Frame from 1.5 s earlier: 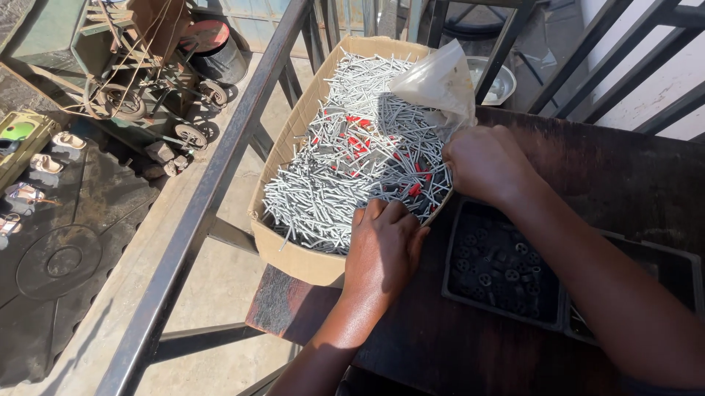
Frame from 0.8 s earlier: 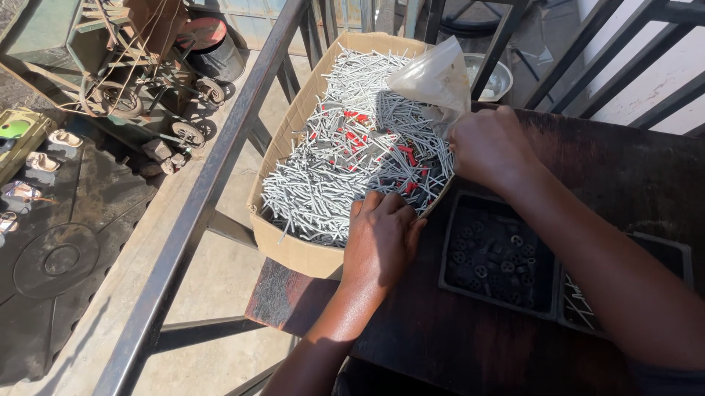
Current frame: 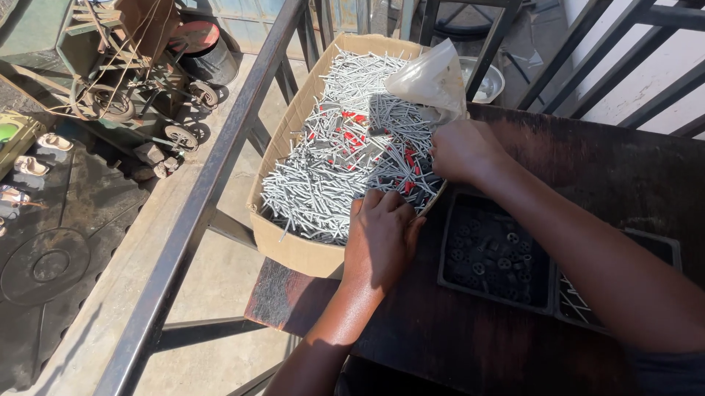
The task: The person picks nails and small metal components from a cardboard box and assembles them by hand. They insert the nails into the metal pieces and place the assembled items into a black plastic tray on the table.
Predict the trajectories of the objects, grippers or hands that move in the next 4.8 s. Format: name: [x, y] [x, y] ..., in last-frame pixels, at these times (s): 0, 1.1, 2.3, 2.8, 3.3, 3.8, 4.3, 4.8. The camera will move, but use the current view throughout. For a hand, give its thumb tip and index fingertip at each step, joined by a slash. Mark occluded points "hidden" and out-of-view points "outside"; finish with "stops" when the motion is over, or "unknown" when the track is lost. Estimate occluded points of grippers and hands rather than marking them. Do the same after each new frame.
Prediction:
handful of black plastic spacers: hidden hidden hidden hidden hidden hidden [433, 153] [424, 136]
left hand: [427, 217]/[411, 224] [427, 218]/[413, 222] [429, 217]/[412, 220] [431, 218]/[412, 222] [430, 220]/[411, 223] [430, 220]/[413, 224] [423, 188]/[407, 170] [391, 163]/[380, 167]
right hand: [437, 153]/[445, 157] [404, 126]/[403, 138] [409, 165]/[402, 162] [428, 127]/[429, 122] [419, 170]/[417, 164] [395, 171]/[395, 163] [411, 145]/[407, 132] [429, 128]/[420, 121]

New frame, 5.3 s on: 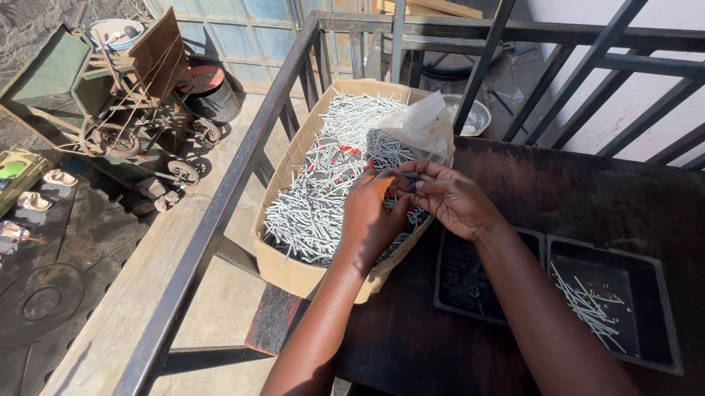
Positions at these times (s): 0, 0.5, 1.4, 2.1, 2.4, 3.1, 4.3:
handful of black plastic spacers: [411, 181] [419, 181] hidden hidden hidden hidden [437, 187]
small bunch of dark plastic pieces: hidden [383, 178] [378, 187] [368, 185] [375, 188] [375, 193] [411, 197]
left hand: [412, 195]/[404, 188] [387, 180]/[386, 173] [387, 188]/[394, 182] [371, 186]/[367, 178] [372, 194]/[370, 184] [377, 193]/[379, 184] [409, 205]/[414, 189]
right hand: [419, 187]/[401, 166] [422, 169]/[412, 168] [399, 183]/[401, 180] [423, 192]/[425, 191] [423, 204]/[426, 197] [422, 202]/[424, 197] [435, 197]/[427, 181]

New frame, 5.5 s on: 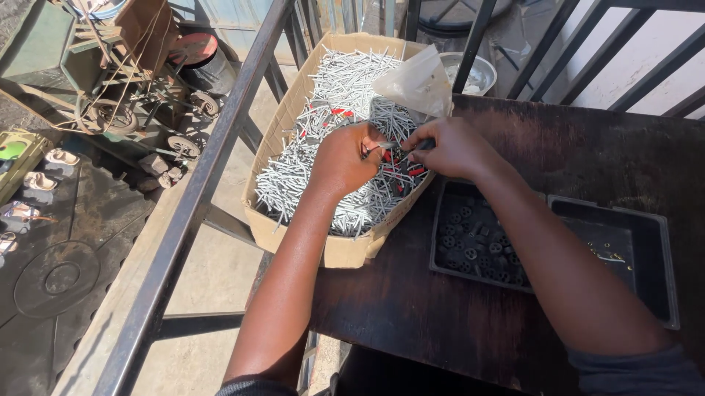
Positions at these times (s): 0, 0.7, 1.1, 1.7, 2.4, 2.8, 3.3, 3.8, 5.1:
handful of black plastic spacers: [426, 144] [451, 152] [558, 199] [521, 223] [523, 230] hidden hidden hidden hidden
small bunch of dark plastic pieces: [373, 148] [377, 150] [374, 151] [383, 152] [392, 160] [399, 167] [405, 161] [380, 140] [396, 143]
left hand: [380, 152]/[383, 144] [384, 152]/[386, 148] [390, 151]/[393, 142] [396, 154]/[400, 146] [408, 165]/[412, 159] [409, 170]/[414, 165] [415, 170]/[414, 155] [388, 146]/[388, 137] [405, 147]/[406, 133]
right hand: [412, 159]/[408, 152] [442, 143]/[436, 136] [593, 182]/[557, 172] [605, 208]/[521, 196] [548, 209]/[539, 190] [421, 169]/[419, 157] [421, 163]/[416, 153] [401, 143]/[396, 133] [441, 137]/[433, 136]

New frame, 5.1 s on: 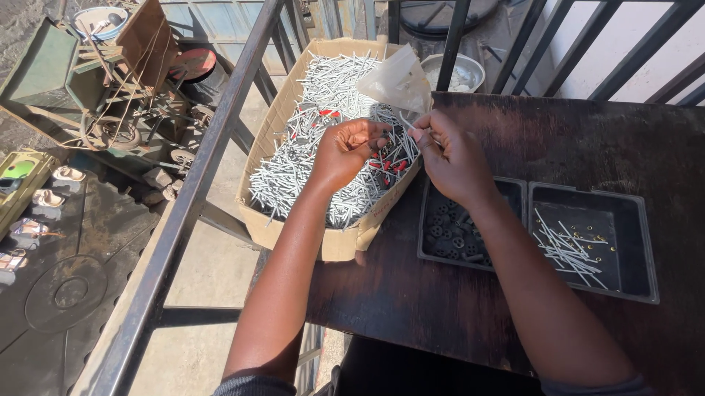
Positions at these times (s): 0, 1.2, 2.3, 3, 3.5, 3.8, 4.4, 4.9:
small bunch of dark plastic pieces: [380, 139] [369, 123] hidden hidden hidden hidden hidden hidden
straight white nail: [407, 121] [394, 135] [503, 212] hidden hidden hidden hidden hidden
small red plastic piece: hidden hidden hidden [374, 118] hidden hidden hidden [372, 135]
left hand: [389, 141]/[389, 129] [375, 129]/[371, 118] [387, 162]/[390, 154] [370, 110]/[373, 109] [363, 115]/[364, 115] [358, 121]/[364, 115] [392, 136]/[382, 127] [399, 116]/[392, 132]
right hand: [419, 129]/[412, 129] [381, 141]/[381, 146] [491, 236]/[489, 206] [514, 189]/[505, 182] [392, 161]/[387, 158] [388, 156]/[388, 151] [391, 142]/[385, 140] [487, 133]/[480, 129]

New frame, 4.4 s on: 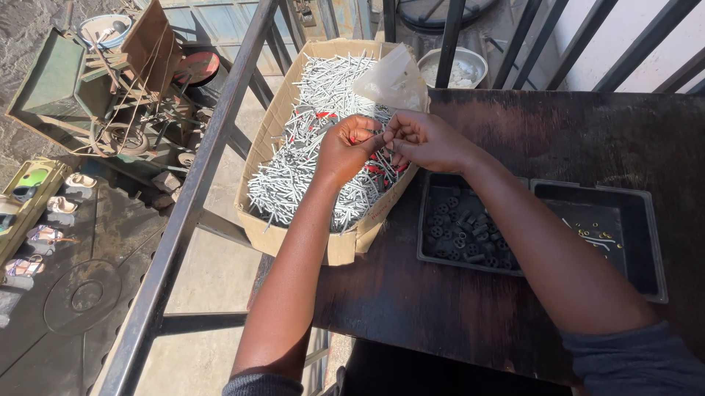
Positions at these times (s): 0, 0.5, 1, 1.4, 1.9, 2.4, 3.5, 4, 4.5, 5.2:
small red plastic piece: hidden [368, 138] [430, 191] [470, 225] [479, 219] [449, 192] hidden hidden hidden hidden
bent white nail: hidden hidden hidden hidden hidden hidden hidden [386, 142] [463, 169] [515, 228]
small black plastic spacer: hidden hidden hidden hidden hidden hidden hidden [375, 143] [448, 167] [509, 222]
left hand: [391, 136]/[381, 128] [395, 118]/[389, 134] [520, 196]/[521, 189] [453, 181]/[493, 194] [451, 186]/[495, 189] [406, 179]/[403, 156] [345, 163]/[354, 158] [380, 146]/[380, 142] [451, 168]/[452, 161] [508, 223]/[509, 214]
right hand: [390, 142]/[384, 140] [486, 132]/[479, 127] [595, 242]/[594, 243] [531, 242]/[524, 240] [479, 227]/[482, 224] [450, 177]/[448, 174] [360, 176]/[364, 166] [391, 143]/[387, 134] [475, 158]/[478, 149] [519, 229]/[523, 219]

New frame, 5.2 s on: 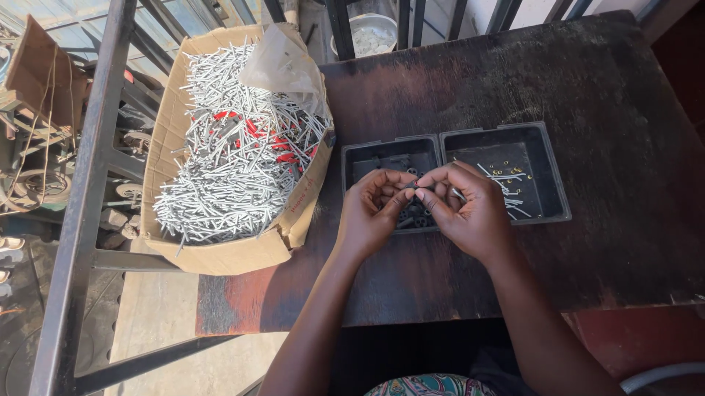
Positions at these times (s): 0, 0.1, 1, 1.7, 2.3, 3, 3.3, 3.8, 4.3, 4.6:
small red plastic piece: hidden hidden hidden hidden hidden hidden [413, 192] [454, 183] [500, 173] [471, 180]
bent white nail: [416, 191] [418, 194] [480, 212] [461, 216] [443, 209] [443, 210] [445, 215] [447, 207] [513, 171] [482, 182]
small black plastic spacer: [410, 187] [414, 193] [414, 191] [416, 192] [423, 194] [428, 198] [429, 204] hidden hidden hidden
left hand: [411, 188]/[412, 179] [418, 196]/[418, 187] [406, 192]/[410, 185] [408, 192]/[408, 185] [414, 195]/[415, 183] [420, 198]/[419, 185] [425, 202]/[419, 185] [434, 214]/[431, 190] [401, 198]/[401, 184] [456, 219]/[454, 202]
right hand: [419, 192]/[420, 181] [425, 198]/[422, 190] [470, 194]/[454, 176] [447, 214]/[445, 189] [444, 208]/[440, 207] [446, 211]/[441, 212] [441, 214]/[435, 213] [426, 204]/[427, 211] [509, 163]/[490, 165] [482, 177]/[462, 174]

